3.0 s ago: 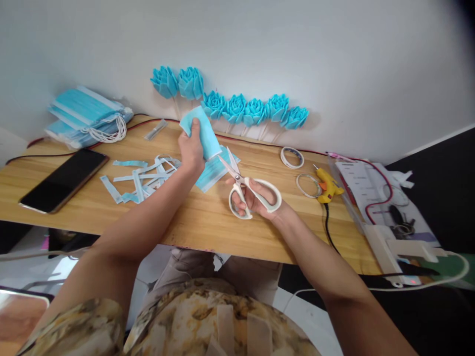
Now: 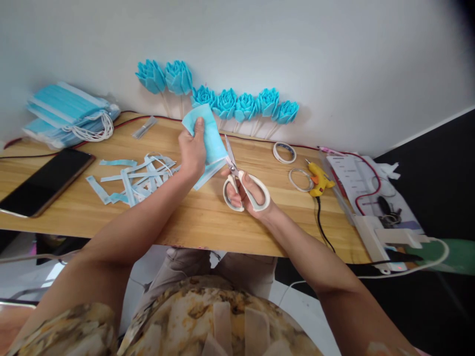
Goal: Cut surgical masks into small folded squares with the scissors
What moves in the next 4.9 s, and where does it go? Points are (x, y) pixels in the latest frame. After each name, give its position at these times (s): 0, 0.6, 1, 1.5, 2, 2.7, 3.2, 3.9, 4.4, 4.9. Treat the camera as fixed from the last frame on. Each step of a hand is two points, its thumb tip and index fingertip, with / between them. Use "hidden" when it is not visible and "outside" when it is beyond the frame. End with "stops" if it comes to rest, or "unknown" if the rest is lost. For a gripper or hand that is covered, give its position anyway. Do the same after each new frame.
white-handled scissors: (239, 180) (239, 181) (240, 178) (242, 176) (242, 177) (243, 176) (246, 174) stops
trimmed blue surgical mask: (207, 133) (205, 132) (208, 132) (211, 130) (209, 125) (211, 126) (219, 132) stops
left hand: (203, 114)/(205, 129) (200, 110)/(199, 131) (206, 112)/(210, 127) (223, 126)/(218, 131) (225, 129)/(215, 130) (225, 130)/(216, 131) (234, 140)/(225, 137) (234, 142)/(227, 135) (232, 141)/(224, 136) (215, 119)/(214, 132)
right hand: (244, 171)/(224, 177) (239, 174)/(224, 178) (241, 172)/(225, 177) (244, 169)/(226, 172) (248, 168)/(225, 172) (249, 166)/(226, 171) (251, 163)/(228, 167) (252, 161)/(228, 165) (253, 164)/(230, 168) (240, 169)/(228, 166)

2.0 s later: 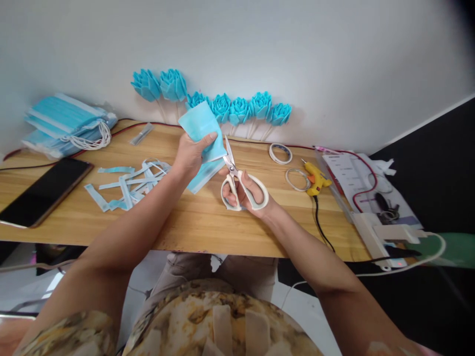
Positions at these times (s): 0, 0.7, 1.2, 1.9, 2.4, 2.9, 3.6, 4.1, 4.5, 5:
trimmed blue surgical mask: (203, 130) (205, 131) (214, 136) (214, 137) (212, 137) (214, 134) (209, 136) (208, 135) (214, 138) (215, 138)
left hand: (219, 133)/(210, 135) (219, 134)/(211, 136) (229, 143)/(220, 141) (228, 145)/(222, 139) (227, 144)/(219, 140) (209, 124)/(209, 136) (206, 124)/(205, 127) (204, 124)/(202, 125) (209, 126)/(206, 128) (220, 132)/(217, 136)

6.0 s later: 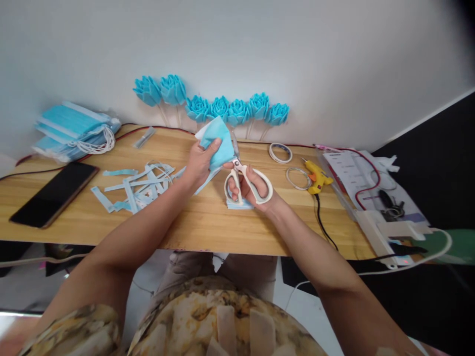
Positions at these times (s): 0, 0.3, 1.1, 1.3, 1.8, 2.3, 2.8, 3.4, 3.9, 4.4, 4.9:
left hand: (223, 137)/(219, 139) (221, 135)/(217, 139) (226, 138)/(222, 139) (225, 137)/(221, 139) (222, 135)/(220, 137) (215, 130)/(215, 133) (217, 131)/(216, 134) (225, 139)/(223, 142) (225, 139)/(224, 141) (219, 133)/(221, 138) (223, 137)/(221, 139)
right hand: (247, 164)/(224, 169) (246, 164)/(224, 168) (249, 162)/(228, 167) (249, 163)/(229, 167) (247, 164)/(228, 167) (246, 164)/(228, 166) (243, 167)/(230, 152) (249, 163)/(233, 149) (247, 165)/(237, 146) (245, 167)/(234, 148) (248, 166)/(229, 154)

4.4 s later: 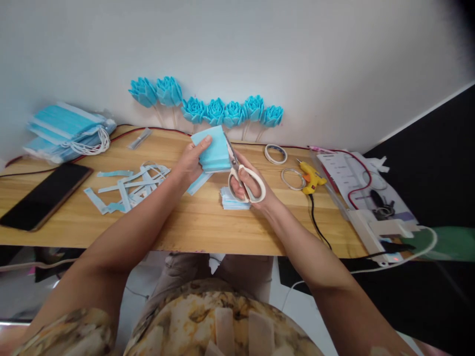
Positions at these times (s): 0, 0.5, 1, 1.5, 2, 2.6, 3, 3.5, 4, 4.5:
trimmed blue surgical mask: (213, 148) (214, 149) (211, 146) (213, 151) (220, 154) (220, 153) (219, 154) (220, 152) (217, 154) (218, 157)
left hand: (213, 135)/(215, 139) (217, 138)/(216, 140) (211, 133)/(211, 136) (217, 138)/(215, 141) (223, 145)/(222, 146) (222, 145)/(223, 147) (222, 144)/(222, 146) (221, 141)/(223, 146) (222, 143)/(221, 145) (228, 148)/(224, 152)
right hand: (239, 167)/(229, 149) (241, 166)/(224, 155) (241, 166)/(222, 156) (241, 166)/(223, 156) (246, 162)/(228, 155) (244, 165)/(232, 146) (244, 165)/(233, 145) (242, 166)/(229, 151) (244, 164)/(227, 162) (244, 163)/(229, 161)

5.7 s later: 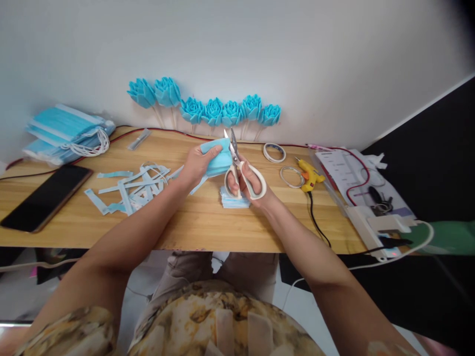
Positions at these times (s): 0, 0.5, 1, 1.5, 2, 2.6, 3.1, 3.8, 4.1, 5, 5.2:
white-handled scissors: (238, 168) (241, 167) (255, 159) (258, 171) (258, 177) stops
trimmed blue surgical mask: (217, 156) (219, 158) (215, 155) (217, 154) (222, 165) (233, 144) (236, 151) (231, 151) stops
left hand: (224, 147)/(221, 152) (227, 150)/(225, 151) (220, 143)/(216, 147) (222, 142)/(217, 145) (232, 154)/(223, 160) (217, 141)/(210, 156) (222, 142)/(209, 159) (223, 144)/(214, 148) (219, 138)/(210, 149) (217, 140)/(211, 146) (215, 137)/(211, 144)
right hand: (244, 161)/(227, 160) (244, 160)/(228, 152) (259, 151)/(243, 142) (262, 180)/(259, 162) (218, 147)/(216, 146) (259, 132)/(256, 140) (262, 140)/(258, 146) (250, 146)/(248, 153) (250, 147)/(250, 155) (242, 150)/(246, 154) (241, 150)/(245, 154)

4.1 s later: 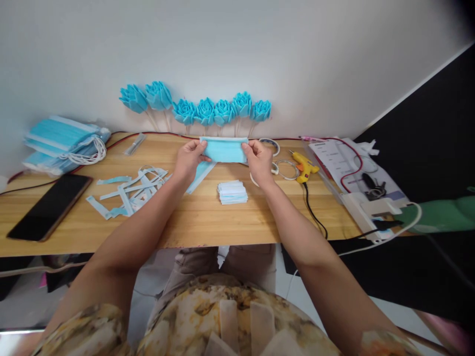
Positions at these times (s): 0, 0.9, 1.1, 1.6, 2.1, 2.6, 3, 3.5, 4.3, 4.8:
trimmed blue surgical mask: (224, 150) (223, 150) (222, 150) (221, 148) (222, 153) (226, 139) (226, 145) stops
left hand: (212, 138)/(204, 148) (210, 139)/(205, 145) (208, 137)/(205, 144) (206, 135)/(202, 144) (206, 143)/(202, 138) (211, 149)/(209, 137) (211, 144)/(207, 149) (213, 142)/(206, 150) stops
right hand: (243, 144)/(243, 152) (236, 148)/(240, 151) (234, 148)/(239, 151) (236, 143)/(238, 151) (237, 145)/(242, 141) (242, 149)/(242, 140) (244, 140)/(246, 152) stops

